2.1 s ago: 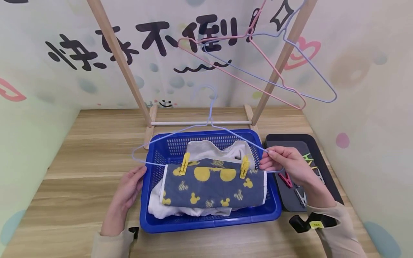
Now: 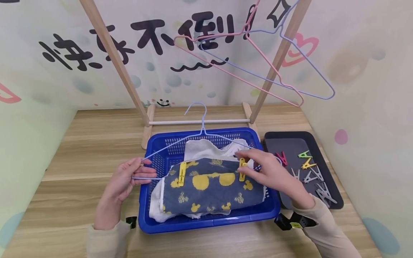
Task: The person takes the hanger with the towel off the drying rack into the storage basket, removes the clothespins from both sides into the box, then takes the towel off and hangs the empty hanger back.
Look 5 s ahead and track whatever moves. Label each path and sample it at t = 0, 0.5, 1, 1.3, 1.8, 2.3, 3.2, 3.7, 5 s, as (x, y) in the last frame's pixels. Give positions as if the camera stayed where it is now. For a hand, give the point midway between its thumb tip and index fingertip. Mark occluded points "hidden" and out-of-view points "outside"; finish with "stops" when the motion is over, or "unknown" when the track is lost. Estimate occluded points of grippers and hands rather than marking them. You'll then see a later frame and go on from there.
yellow clothespin: (243, 170) (243, 169) (246, 160) (281, 142) (282, 166) (282, 171) stops
right hand: (237, 161) (240, 163) (251, 148) (283, 133) (280, 157) (276, 160) (267, 136) (193, 168) (180, 167)

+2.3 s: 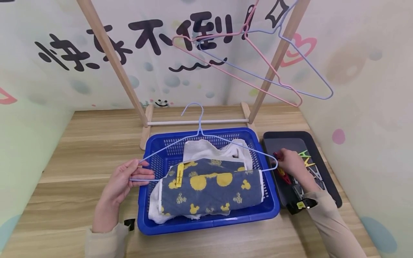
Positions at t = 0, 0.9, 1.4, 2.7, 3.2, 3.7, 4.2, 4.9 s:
yellow clothespin: (179, 175) (180, 175) (180, 176) (179, 175) (191, 163) (267, 140) (298, 159) (295, 163)
right hand: (275, 160) (266, 136) (193, 169) (179, 168) (193, 153) (265, 133) (294, 154) (289, 144)

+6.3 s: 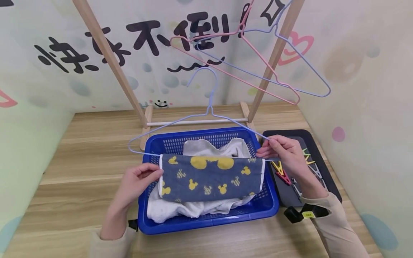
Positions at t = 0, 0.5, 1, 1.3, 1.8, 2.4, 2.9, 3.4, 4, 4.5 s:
light blue wire hanger: (210, 114) (210, 112) (209, 110) (213, 108) (232, 97) (250, 94) (259, 87) (265, 81) (246, 45) (201, 13)
blue towel with yellow pattern: (212, 177) (212, 176) (211, 177) (209, 175) (204, 163) (199, 159) (192, 153) (188, 163) (192, 167) (190, 166)
left hand: (162, 171) (161, 166) (161, 168) (157, 167) (151, 168) (149, 174) (141, 180) (139, 184) (151, 195) (147, 194)
right hand: (266, 144) (266, 144) (265, 142) (268, 139) (284, 135) (298, 133) (300, 131) (305, 131) (294, 103) (253, 67)

